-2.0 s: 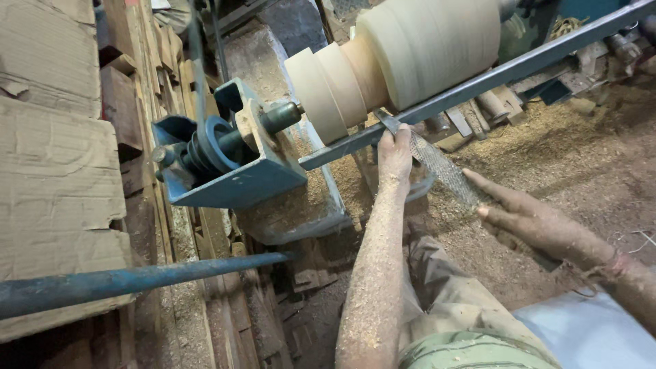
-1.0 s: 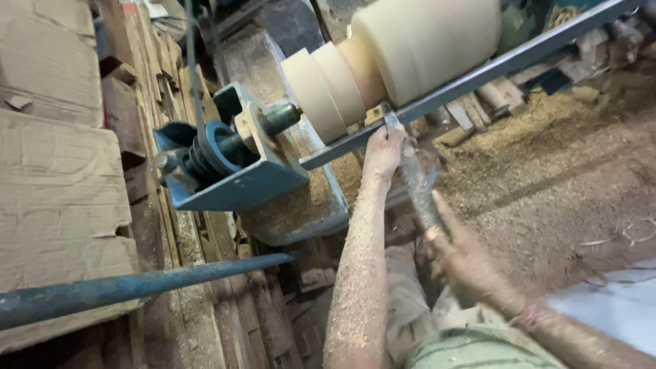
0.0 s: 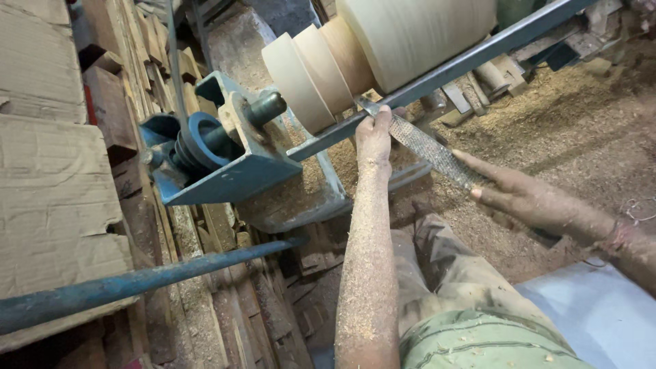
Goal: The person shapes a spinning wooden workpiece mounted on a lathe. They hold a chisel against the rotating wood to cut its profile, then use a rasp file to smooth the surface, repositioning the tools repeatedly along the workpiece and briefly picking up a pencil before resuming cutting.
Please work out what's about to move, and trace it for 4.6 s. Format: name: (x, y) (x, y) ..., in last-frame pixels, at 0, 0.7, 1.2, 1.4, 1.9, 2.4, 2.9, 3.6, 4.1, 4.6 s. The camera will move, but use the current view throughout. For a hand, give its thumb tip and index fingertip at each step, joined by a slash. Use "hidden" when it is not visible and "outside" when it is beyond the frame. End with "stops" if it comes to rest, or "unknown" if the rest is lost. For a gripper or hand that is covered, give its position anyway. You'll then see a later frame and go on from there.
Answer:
textured rasp file with pointed tip: (441, 161) (441, 164) (450, 236) (456, 231) (457, 163) (427, 139) (425, 120) stops
smooth flat steel chisel: hidden hidden hidden hidden hidden hidden (454, 120) (466, 137) (503, 181) (429, 212)
left hand: (385, 108)/(399, 110) (381, 105)/(396, 109) (391, 232)/(388, 242) (380, 267)/(375, 273) (376, 277)/(373, 288) (371, 289)/(369, 301) (376, 282)/(374, 289) (393, 269)/(385, 278) (389, 265)/(386, 275) (392, 170)/(404, 170)
right hand: (468, 197)/(458, 153) (458, 192)/(444, 145) (469, 271)/(459, 241) (482, 275)/(480, 250) (470, 196)/(474, 181) (433, 160)/(435, 150) (470, 113)/(459, 107) (461, 141)/(459, 148) (513, 220)/(500, 222) (460, 251)/(443, 238)

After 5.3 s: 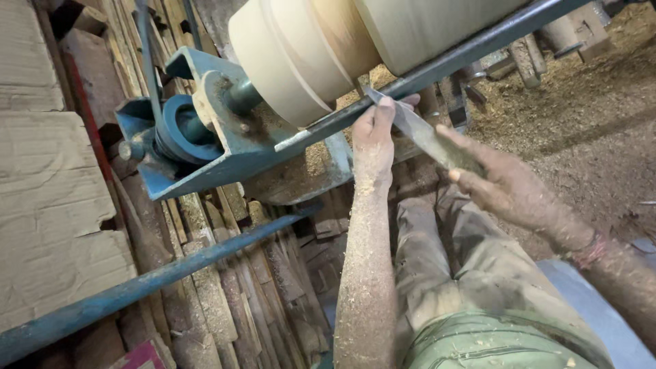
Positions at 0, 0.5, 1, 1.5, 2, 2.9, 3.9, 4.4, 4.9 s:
smooth flat steel chisel: (430, 140) (429, 130) (432, 127) (432, 123) (435, 122) (436, 115) (428, 135) (426, 125) (434, 116)
left hand: (385, 99)/(410, 105) (377, 95)/(409, 95) (379, 93)/(410, 92) (381, 90)/(413, 90) (382, 89)/(414, 92) (387, 83)/(420, 90) (393, 93)/(413, 94) (388, 85)/(410, 92) (391, 82)/(413, 78)
right hand: (444, 172)/(434, 121) (448, 164)/(431, 113) (452, 165)/(430, 112) (452, 159)/(434, 107) (454, 158)/(436, 107) (449, 151)/(437, 97) (443, 175)/(438, 123) (445, 163)/(430, 110) (450, 154)/(438, 102)

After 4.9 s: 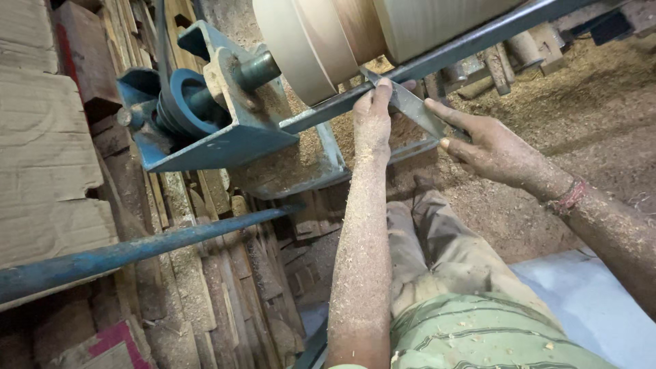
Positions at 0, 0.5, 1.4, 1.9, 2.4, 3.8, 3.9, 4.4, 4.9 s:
smooth flat steel chisel: (421, 114) (426, 107) (416, 115) (406, 120) (405, 127) (404, 128) (403, 127) (399, 124) (398, 122)
left hand: (384, 81)/(403, 81) (387, 77)/(410, 80) (386, 72)/(407, 76) (384, 72)/(402, 79) (384, 72)/(401, 84) (395, 64)/(410, 78) (398, 61)/(411, 77) (399, 70)/(412, 90) (402, 65)/(413, 88)
right hand: (435, 146)/(426, 100) (441, 137)/(430, 95) (424, 146)/(418, 101) (413, 155)/(415, 110) (399, 150)/(407, 104) (397, 157)/(414, 116) (395, 152)/(413, 113) (379, 153)/(401, 112) (378, 151)/(400, 115)

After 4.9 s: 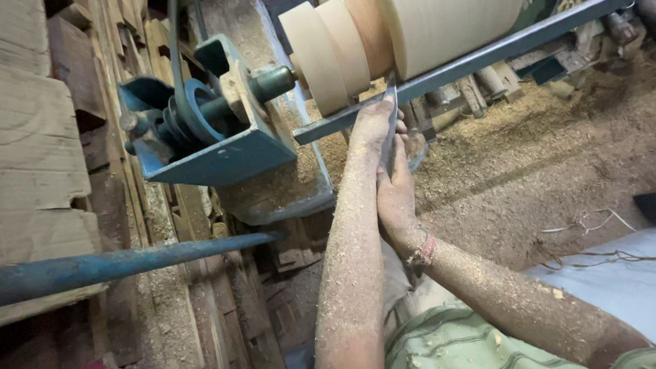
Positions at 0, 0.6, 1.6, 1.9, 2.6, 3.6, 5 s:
smooth flat steel chisel: (390, 141) (390, 143) (416, 141) (425, 140) (427, 140) (401, 147) (424, 138)
left hand: (388, 94)/(398, 114) (389, 94)/(399, 113) (396, 92)/(412, 107) (397, 92)/(415, 104) (393, 97)/(410, 105) (389, 97)/(402, 113) (394, 99)/(411, 108)
right hand: (377, 165)/(394, 133) (379, 164)/(398, 131) (415, 164)/(420, 126) (427, 162)/(430, 123) (432, 163)/(426, 125) (397, 173)/(410, 135) (433, 165)/(429, 125)

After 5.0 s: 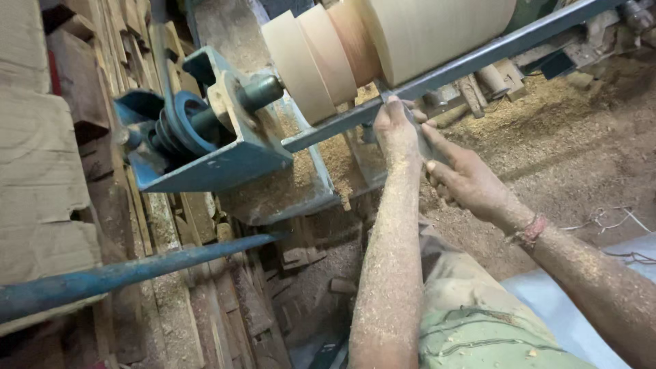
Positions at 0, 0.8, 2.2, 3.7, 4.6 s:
smooth flat steel chisel: (421, 140) (419, 144) (402, 150) (404, 152) (408, 149)
left hand: (391, 99)/(409, 109) (386, 100)/(404, 108) (381, 100)/(399, 112) (377, 104)/(395, 115) (377, 104)/(396, 113)
right hand: (429, 169)/(425, 127) (428, 172)/(420, 130) (409, 179)/(411, 136) (407, 178)/(409, 136) (411, 175)/(409, 130)

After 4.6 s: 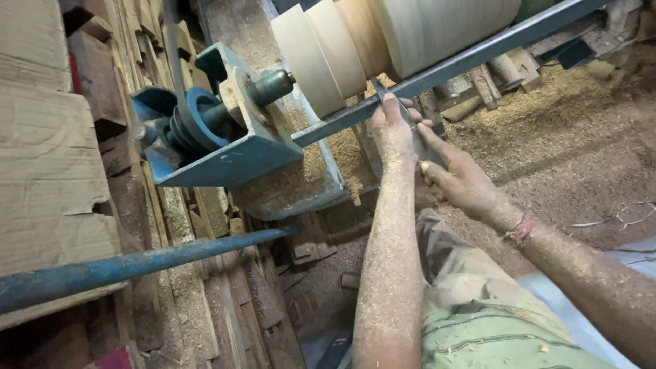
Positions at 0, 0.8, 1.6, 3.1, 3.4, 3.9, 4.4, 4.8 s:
smooth flat steel chisel: (418, 142) (417, 144) (408, 147) (420, 129) (410, 133) (405, 144) (413, 138) (419, 129)
left hand: (387, 98)/(406, 107) (381, 98)/(403, 106) (367, 105)/(388, 112) (383, 96)/(403, 102) (384, 95)/(404, 101) (388, 93)/(403, 99) (388, 93)/(404, 102) (387, 92)/(405, 96)
right hand: (422, 169)/(420, 123) (425, 171)/(418, 126) (416, 167)/(410, 117) (431, 148)/(415, 104) (422, 159)/(418, 118) (406, 169)/(411, 124) (423, 166)/(422, 123) (429, 154)/(419, 113)

